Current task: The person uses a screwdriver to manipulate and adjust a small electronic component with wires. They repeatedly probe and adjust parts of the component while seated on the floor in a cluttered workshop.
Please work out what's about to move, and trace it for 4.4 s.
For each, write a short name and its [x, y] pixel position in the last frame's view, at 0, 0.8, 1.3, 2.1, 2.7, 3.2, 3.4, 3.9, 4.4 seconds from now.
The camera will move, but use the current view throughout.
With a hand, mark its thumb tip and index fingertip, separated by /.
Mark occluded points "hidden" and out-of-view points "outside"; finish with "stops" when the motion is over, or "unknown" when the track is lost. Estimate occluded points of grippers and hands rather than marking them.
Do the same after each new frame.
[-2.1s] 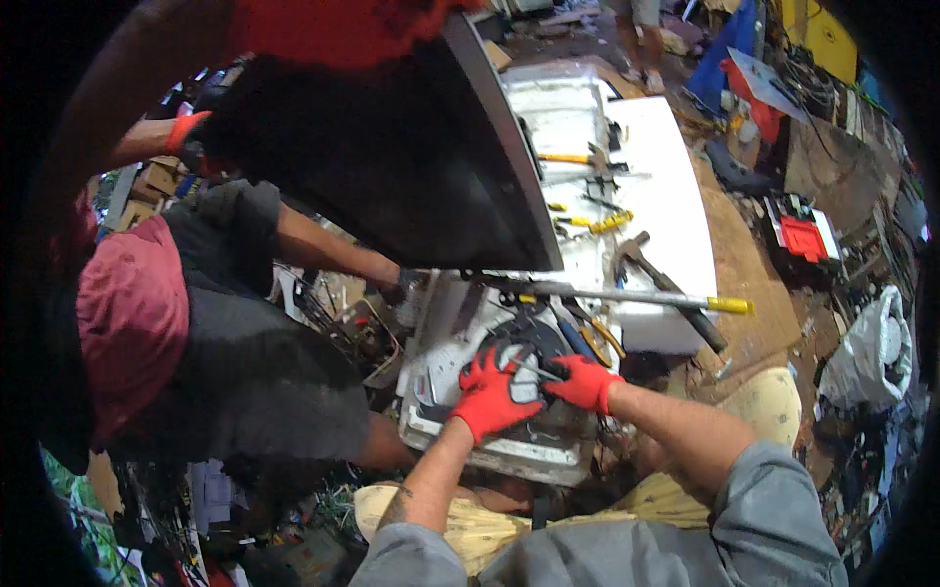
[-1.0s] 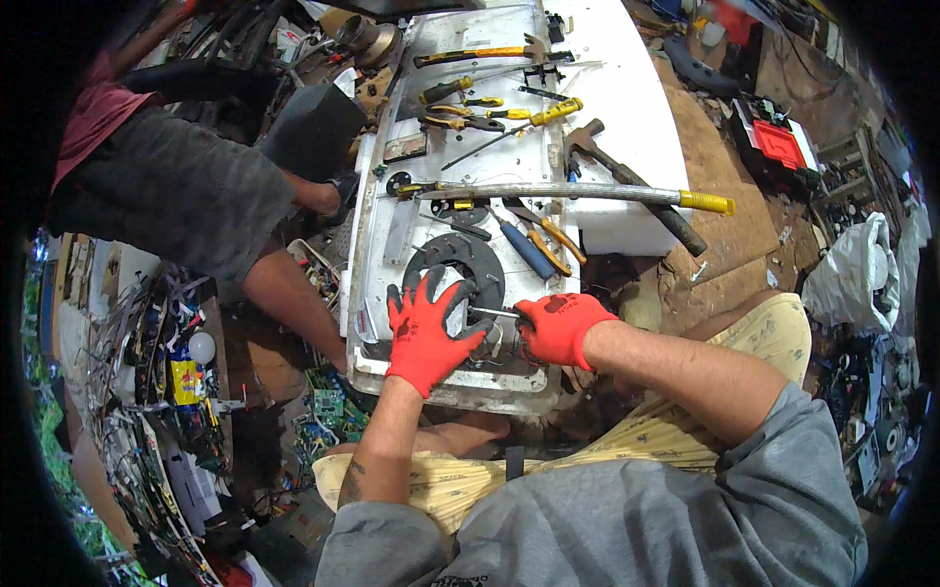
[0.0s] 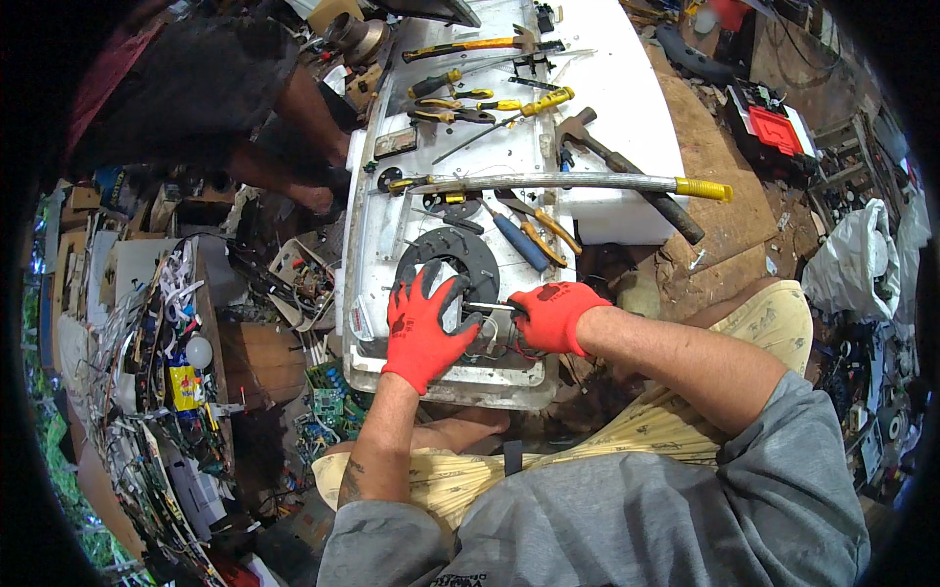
right hand: [522, 326]/[520, 311] [517, 322]/[525, 311] [512, 308]/[522, 306] [503, 317]/[512, 330] [502, 313]/[509, 327] [508, 315]/[510, 324] [508, 318]/[509, 327] [504, 316]/[507, 327] [512, 322]/[514, 310]

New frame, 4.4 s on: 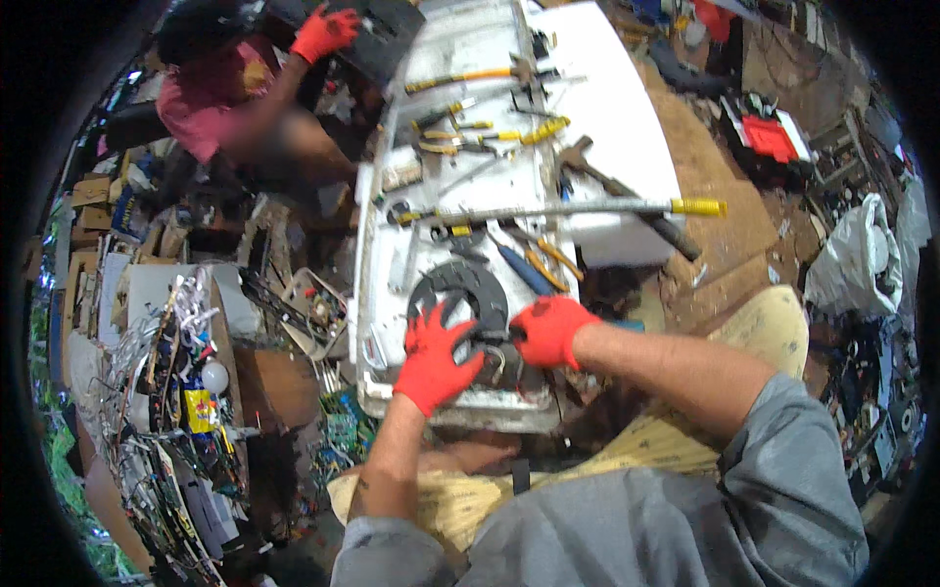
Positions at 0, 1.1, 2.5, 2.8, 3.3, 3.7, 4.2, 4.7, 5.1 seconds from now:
teal-handled screwdriver: [543, 332] [494, 279] [498, 250] [489, 249] [495, 264] [491, 265] [516, 268] [513, 257] [525, 254]
round black fan housing with wires: [458, 305] [428, 304] [429, 298] [423, 295] [428, 300] [429, 301] [427, 303] [434, 301] [437, 302]
silver finned heat sink: [455, 330] [430, 330] [435, 321] [436, 321] [434, 322] [438, 321] [435, 325] [442, 326] [448, 335]
left hand: [478, 361]/[472, 325] [444, 337]/[437, 318] [466, 341]/[416, 294] [471, 329]/[416, 295] [470, 340]/[417, 297] [469, 334]/[416, 298] [467, 334]/[415, 298] [452, 332]/[450, 304] [449, 322]/[439, 299]
right hand: [517, 347]/[519, 336] [523, 264]/[515, 227] [525, 213]/[519, 198] [524, 220]/[497, 191] [535, 234]/[517, 208] [547, 242]/[520, 214] [568, 251]/[552, 222] [564, 239]/[546, 216] [568, 234]/[549, 202]

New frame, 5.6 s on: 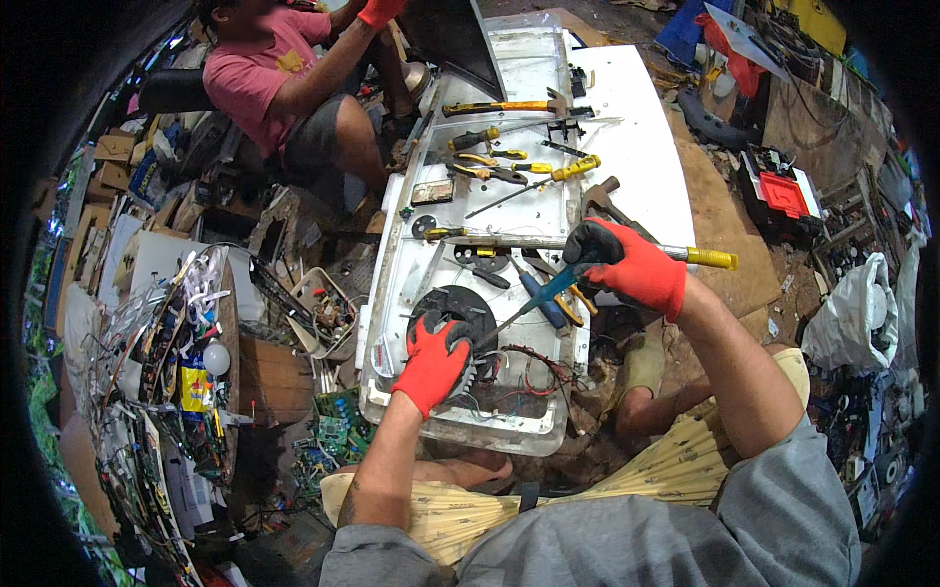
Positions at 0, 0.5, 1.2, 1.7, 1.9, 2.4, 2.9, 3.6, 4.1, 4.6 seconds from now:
teal-handled screwdriver: [548, 289] [543, 290] [523, 318] [541, 324] [541, 324] [547, 311] [554, 309] [548, 311] [541, 312] [532, 317]
round black fan housing with wires: [454, 323] [453, 326] [451, 334] [450, 335] [444, 334] [449, 331] [449, 331] [449, 331] [443, 328] [434, 340]
silver finned heat sink: [457, 362] [459, 368] [457, 376] [453, 377] [449, 378] [452, 374] [450, 373] [451, 376] [448, 373] [439, 379]
left hand: [465, 347]/[460, 324] [461, 349]/[449, 323] [453, 369]/[447, 341] [446, 366]/[442, 340] [443, 366]/[443, 349] [445, 358]/[447, 342] [444, 364]/[438, 341] [450, 362]/[438, 335] [443, 358]/[433, 333] [435, 363]/[424, 336]
right hand: [587, 279]/[575, 259] [581, 276]/[572, 251] [561, 311]/[544, 259] [587, 328]/[564, 282] [588, 317]/[570, 276] [583, 298]/[568, 266] [595, 290]/[583, 261] [585, 300]/[564, 271] [576, 302]/[561, 265] [567, 301]/[566, 270]

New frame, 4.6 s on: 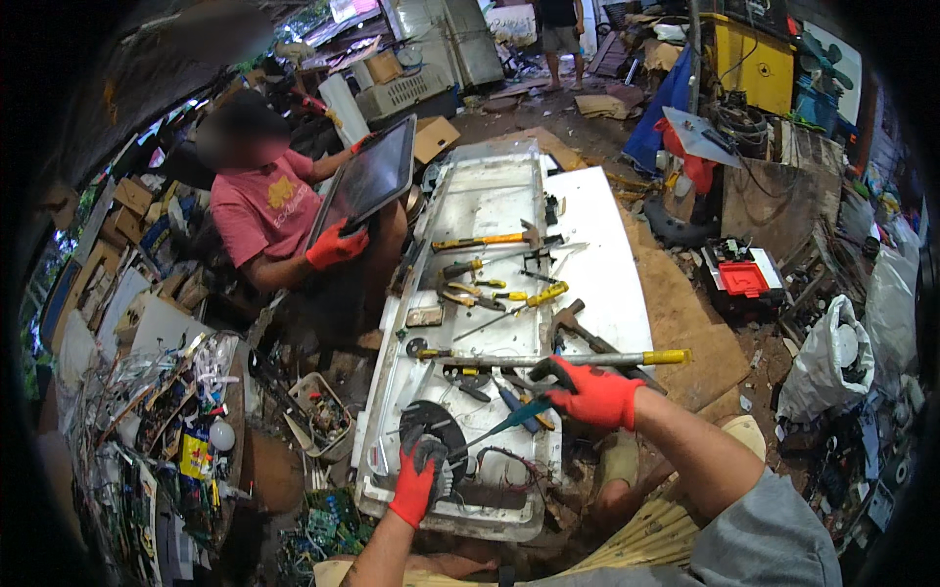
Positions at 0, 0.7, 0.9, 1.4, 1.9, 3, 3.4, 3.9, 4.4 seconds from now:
teal-handled screwdriver: [519, 417] [523, 407] [523, 406] [532, 405] [523, 406] [527, 402] stops
left hand: [435, 458]/[425, 434] [444, 455]/[429, 423] [443, 455]/[428, 424] [444, 455]/[440, 436] [431, 442]/[432, 428] stops
right hand: [547, 402]/[548, 377] [555, 403]/[544, 376] [557, 402]/[543, 375] [557, 385]/[554, 369] [551, 397]/[542, 377] [559, 379]/[556, 361] [563, 369]/[564, 376] [565, 373]/[558, 374] [563, 380]/[552, 369]

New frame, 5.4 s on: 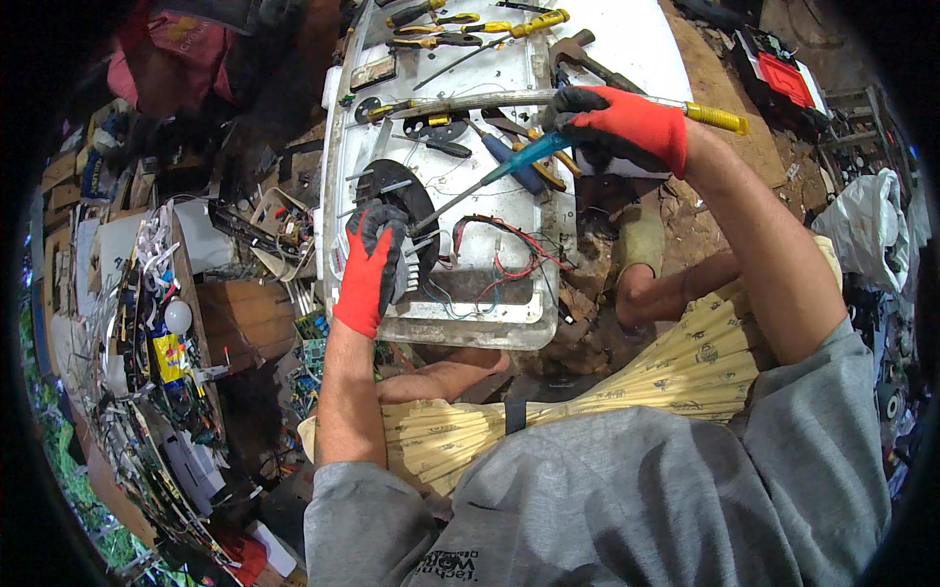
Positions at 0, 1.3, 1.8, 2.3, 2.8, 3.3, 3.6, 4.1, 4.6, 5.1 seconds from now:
teal-handled screwdriver: [514, 161] [512, 160] [502, 179] [496, 172] [485, 163] [483, 167] [483, 171] [489, 166] [502, 149] [477, 194]
round black fan housing with wires: [398, 214] [399, 217] [403, 224] [390, 217] [375, 212] [371, 234] [367, 236] [376, 243] [381, 222] [390, 211]
silver finned heat sink: [402, 264] [398, 272] [398, 260] [399, 253] [370, 252] [377, 285] [384, 288] [400, 290] [392, 278] [428, 267]
left hand: [391, 229]/[384, 208] [400, 262]/[398, 215] [416, 302]/[405, 224] [420, 280]/[394, 214] [395, 257]/[362, 205] [369, 277]/[367, 234] [363, 290]/[363, 244] [385, 283]/[392, 249] [379, 275]/[374, 237] [431, 284]/[406, 232]
right hand: [566, 129]/[553, 122] [554, 130]/[538, 121] [545, 147]/[529, 140] [535, 150]/[518, 137] [533, 137]/[512, 123] [534, 133]/[516, 123] [533, 139]/[513, 129] [537, 132]/[521, 121] [552, 130]/[541, 125] [483, 246]/[474, 227]

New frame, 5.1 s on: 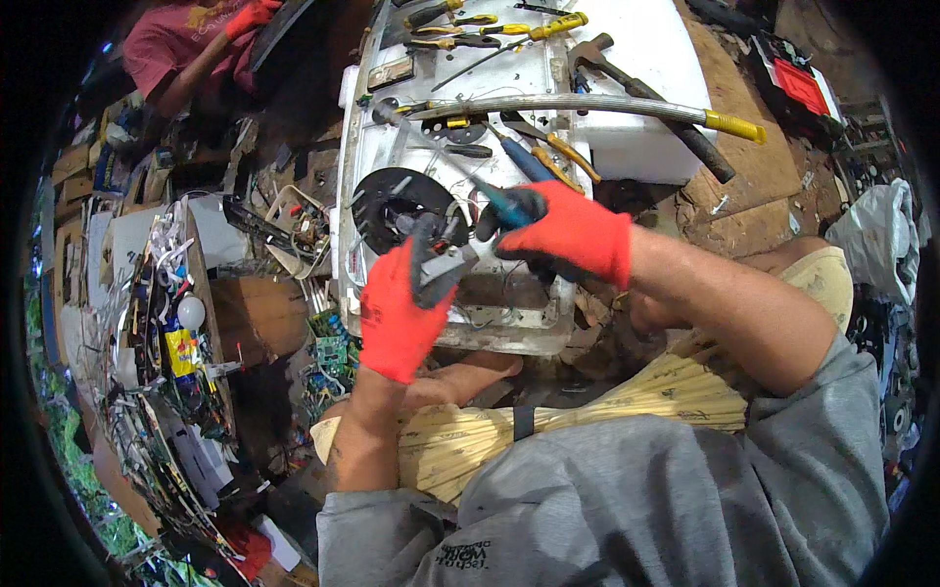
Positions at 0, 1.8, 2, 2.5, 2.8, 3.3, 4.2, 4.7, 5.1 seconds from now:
teal-handled screwdriver: [496, 198] [505, 211] [504, 211] [502, 215] [502, 215] [494, 217] [488, 243] [487, 233] [552, 150]
round black fan housing with wires: [410, 214] [433, 211] stops
silver finned heat sink: [445, 270] [463, 273] [456, 273] [463, 273] [463, 271] [449, 268] [443, 276] [449, 274] [457, 274]
left hand: [448, 287]/[424, 234] [466, 296]/[471, 238] [467, 292]/[461, 234] [474, 285]/[463, 235] [473, 281]/[465, 245] [453, 263]/[453, 249] [458, 273]/[446, 255] [463, 280]/[453, 255] [458, 275]/[448, 250]
right hand: [502, 251]/[493, 232] [496, 258]/[496, 240] [496, 260]/[494, 241] [499, 264]/[494, 241] [500, 265]/[494, 238] [493, 264]/[484, 241] [488, 284]/[474, 251] [492, 274]/[478, 251] [571, 203]/[517, 113]

